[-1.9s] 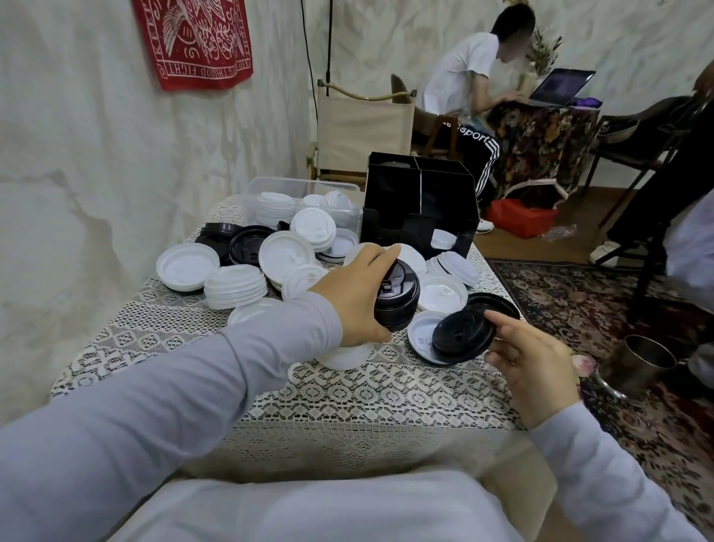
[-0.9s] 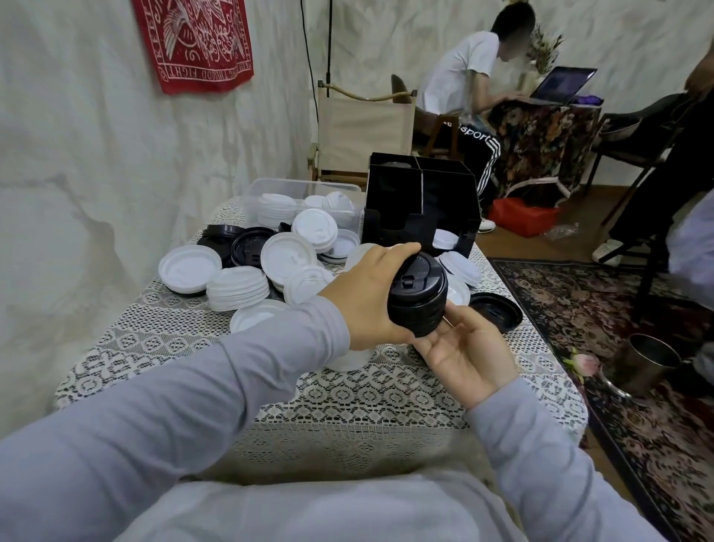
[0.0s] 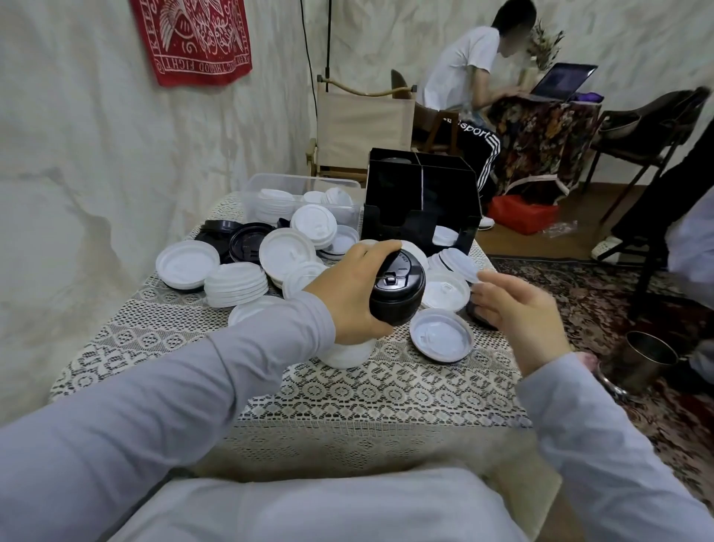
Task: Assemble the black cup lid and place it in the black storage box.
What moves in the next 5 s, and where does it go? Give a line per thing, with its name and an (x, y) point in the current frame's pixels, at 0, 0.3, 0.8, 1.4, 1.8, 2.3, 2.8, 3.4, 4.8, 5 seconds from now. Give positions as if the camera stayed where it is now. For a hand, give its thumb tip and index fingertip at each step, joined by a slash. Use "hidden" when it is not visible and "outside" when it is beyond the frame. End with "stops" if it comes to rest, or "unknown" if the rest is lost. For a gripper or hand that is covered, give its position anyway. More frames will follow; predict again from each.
tall stack of black cup lids: (397, 287) (398, 290) (395, 295) (409, 295) (447, 305) (461, 304) (457, 306) (439, 301) (409, 295) (411, 289)
black cup lid: (480, 313) (491, 309) (502, 314) (493, 343) (493, 342) (497, 329) (461, 340) hidden hidden hidden
left hand: (396, 324)/(403, 239) (394, 330)/(403, 244) (392, 336)/(401, 250) (407, 338)/(415, 247) (439, 347)/(453, 256) (454, 347)/(467, 254) (449, 350)/(466, 252) (437, 346)/(446, 250) (401, 334)/(415, 247) (407, 320)/(421, 236)
right hand: (483, 286)/(477, 274) (508, 301)/(521, 297) (522, 309)/(522, 305) (509, 378)/(510, 353) (478, 372)/(505, 303) (469, 365)/(498, 281) (428, 363)/(470, 264) (441, 335)/(455, 271) (425, 276)/(419, 271) (409, 266)/(404, 271)

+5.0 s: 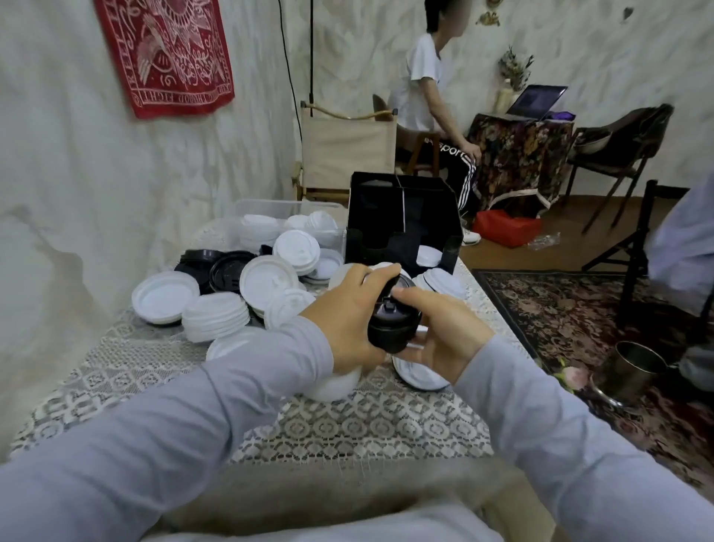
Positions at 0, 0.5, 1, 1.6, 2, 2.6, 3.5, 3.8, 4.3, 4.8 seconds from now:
tall stack of black cup lids: (394, 316) (405, 243) (422, 221) (409, 166) (389, 148) (397, 144) (380, 157) (377, 157) (374, 157) (383, 163)
black storage box: (404, 224) (404, 224) (404, 224) (404, 224) (402, 224) (407, 203) (411, 201) stops
left hand: (392, 349)/(401, 261) (399, 273)/(408, 199) (407, 251)/(405, 188) (360, 191)/(358, 186) (358, 186)/(354, 185) (352, 195)/(358, 191) (352, 208)/(364, 161) (346, 215)/(362, 162) (344, 214)/(365, 163) (345, 199)/(372, 168)
right hand: (390, 293)/(386, 298) (392, 228)/(382, 226) (419, 213)/(411, 215) (407, 156)/(407, 159) (383, 137)/(390, 142) (396, 134)/(394, 135) (372, 151)/(380, 144) (369, 148)/(379, 148) (371, 148)/(387, 138) (382, 161)/(392, 150)

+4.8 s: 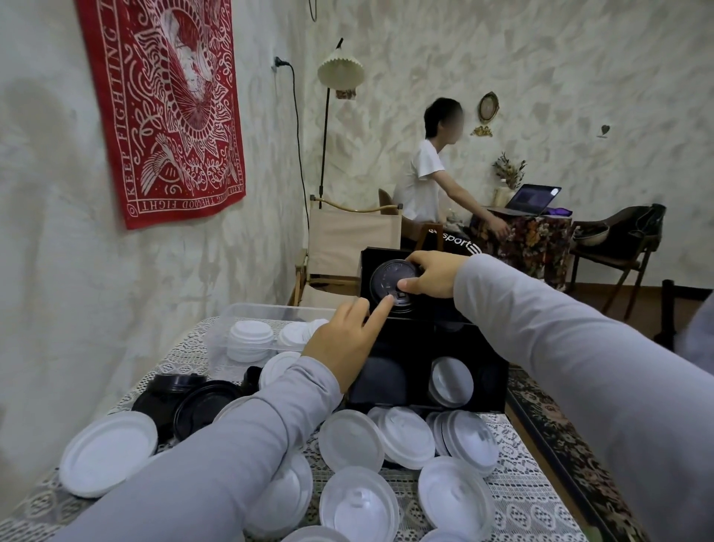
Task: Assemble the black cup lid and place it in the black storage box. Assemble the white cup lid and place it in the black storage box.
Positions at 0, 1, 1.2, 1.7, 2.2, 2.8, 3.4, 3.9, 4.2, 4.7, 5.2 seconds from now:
black storage box: (430, 333) (429, 330) (427, 329) (423, 339) (408, 346) (415, 347) stops
translucent white cup lid: (351, 443) (351, 443) (351, 443) (351, 443) (351, 443) (351, 443) (351, 443) (351, 443) (351, 450) (357, 471) (365, 486)
left hand: (350, 325)/(382, 291) (356, 320)/(382, 295) (354, 321)/(380, 293) (362, 299)/(382, 286) (356, 300)/(369, 289) (353, 292)/(359, 281) (302, 359)/(309, 339) (283, 452)/(296, 419) (311, 479)/(325, 442) (292, 451)/(308, 423) (206, 403)/(215, 367)
right hand: (394, 281)/(404, 266) (409, 284)/(404, 274) (406, 313)/(399, 285) (419, 308)/(400, 268) (411, 308)/(387, 272) (405, 304)/(392, 267) (385, 373)/(373, 339) (358, 447)/(351, 410) (363, 445)/(357, 419) (371, 469)/(363, 441) (357, 497)/(358, 454)

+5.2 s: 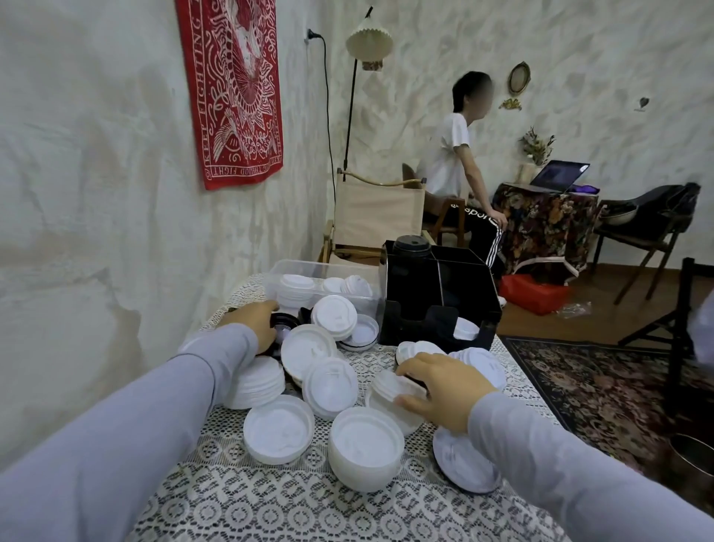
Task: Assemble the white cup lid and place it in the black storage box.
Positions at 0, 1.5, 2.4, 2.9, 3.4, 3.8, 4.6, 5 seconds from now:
translucent white cup lid: (398, 389) (356, 399) stops
short stack of black cup lids: (281, 329) (287, 317) (322, 335) (296, 323) (286, 315) (281, 312) (287, 316) (279, 315)
small stack of white cup lids: (335, 316) (335, 316) (335, 316) (335, 316) (328, 318) (325, 318) (395, 352) (391, 352)
left hand: (272, 329)/(275, 305) (278, 316)/(285, 308) (317, 316)/(327, 322) (296, 319)/(291, 305) (282, 311)/(285, 302) (279, 308)/(273, 297) (285, 311)/(278, 297) (278, 311)/(276, 291)
right hand: (393, 393)/(392, 368) (309, 347)/(311, 283) (320, 367)/(319, 316) (340, 362)/(339, 340) (328, 330)/(323, 281) (328, 345)/(318, 297) (374, 365)/(362, 322) (339, 334)/(333, 332)

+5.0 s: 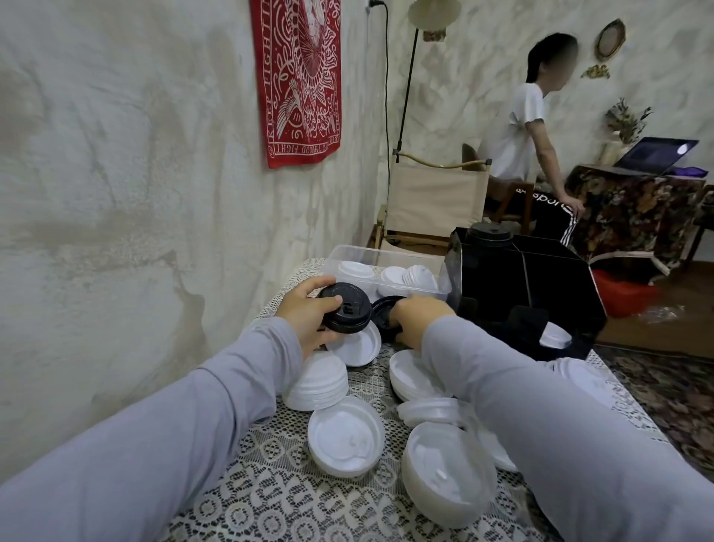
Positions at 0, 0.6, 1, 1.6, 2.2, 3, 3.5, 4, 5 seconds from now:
short stack of black cup lids: (345, 307) (350, 311) (387, 334) (393, 330) (372, 307) (365, 308) (362, 307) (361, 301) (360, 307)
black cup lid: (388, 316) (418, 303) (415, 320) (398, 316) hidden hidden hidden hidden hidden
black cup lid: hidden hidden hidden hidden hidden hidden (413, 322) (418, 303) (425, 357)
left hand: (343, 302)/(341, 280) (343, 302)/(349, 284) (377, 321)/(396, 295) (383, 311)/(394, 292) (365, 307)/(368, 282) (362, 306)/(362, 292) (359, 307)/(359, 291) (355, 301)/(357, 287) (356, 305)/(359, 293)
right hand: (405, 330)/(396, 326) (429, 278)/(420, 280) (388, 286)/(379, 291) (375, 281)/(370, 278) (389, 312)/(382, 298) (406, 341)/(416, 330) (419, 323)/(428, 326) (426, 285)/(437, 301) (407, 380)/(386, 345)

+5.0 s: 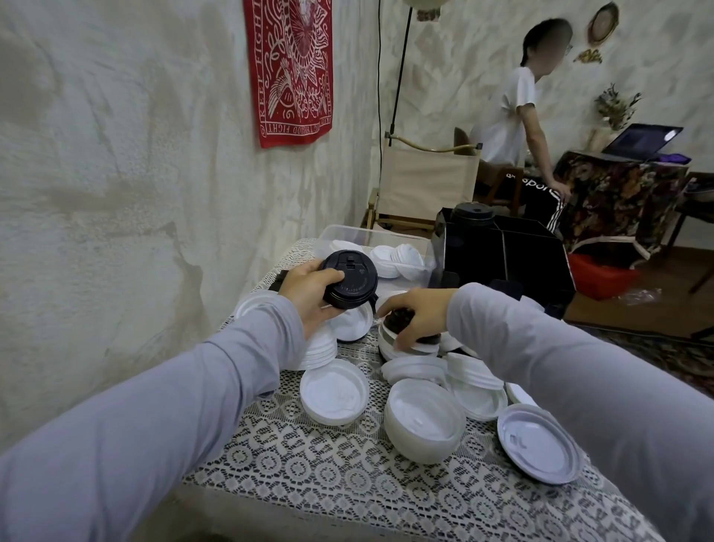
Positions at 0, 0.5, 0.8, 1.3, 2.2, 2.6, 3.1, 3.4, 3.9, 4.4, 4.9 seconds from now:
short stack of black cup lids: (348, 278) (353, 279) (354, 279) (357, 288) (370, 298) (368, 278) (373, 283) (373, 284) (373, 279) (374, 267) (337, 252)
black cup lid: (408, 324) (417, 320) (422, 303) (404, 275) (373, 291) hidden hidden hidden hidden hidden hidden
left hand: (344, 276)/(348, 265) (348, 278)/(351, 267) (348, 276)/(351, 266) (352, 276)/(348, 260) (363, 265)/(372, 269) (360, 274)/(361, 252) (365, 279)/(375, 270) (365, 269)/(371, 272) (362, 269)/(369, 265) (366, 258)/(370, 260) (334, 242)/(335, 244)
right hand: (391, 344)/(373, 314) (405, 345)/(387, 306) (409, 323)/(394, 281) (407, 307)/(390, 245) (402, 298)/(350, 266) (382, 270)/(383, 234) (381, 268)/(376, 273) (381, 267)/(374, 267) (379, 277)/(373, 267) (384, 255)/(378, 252) (379, 277)/(376, 270)

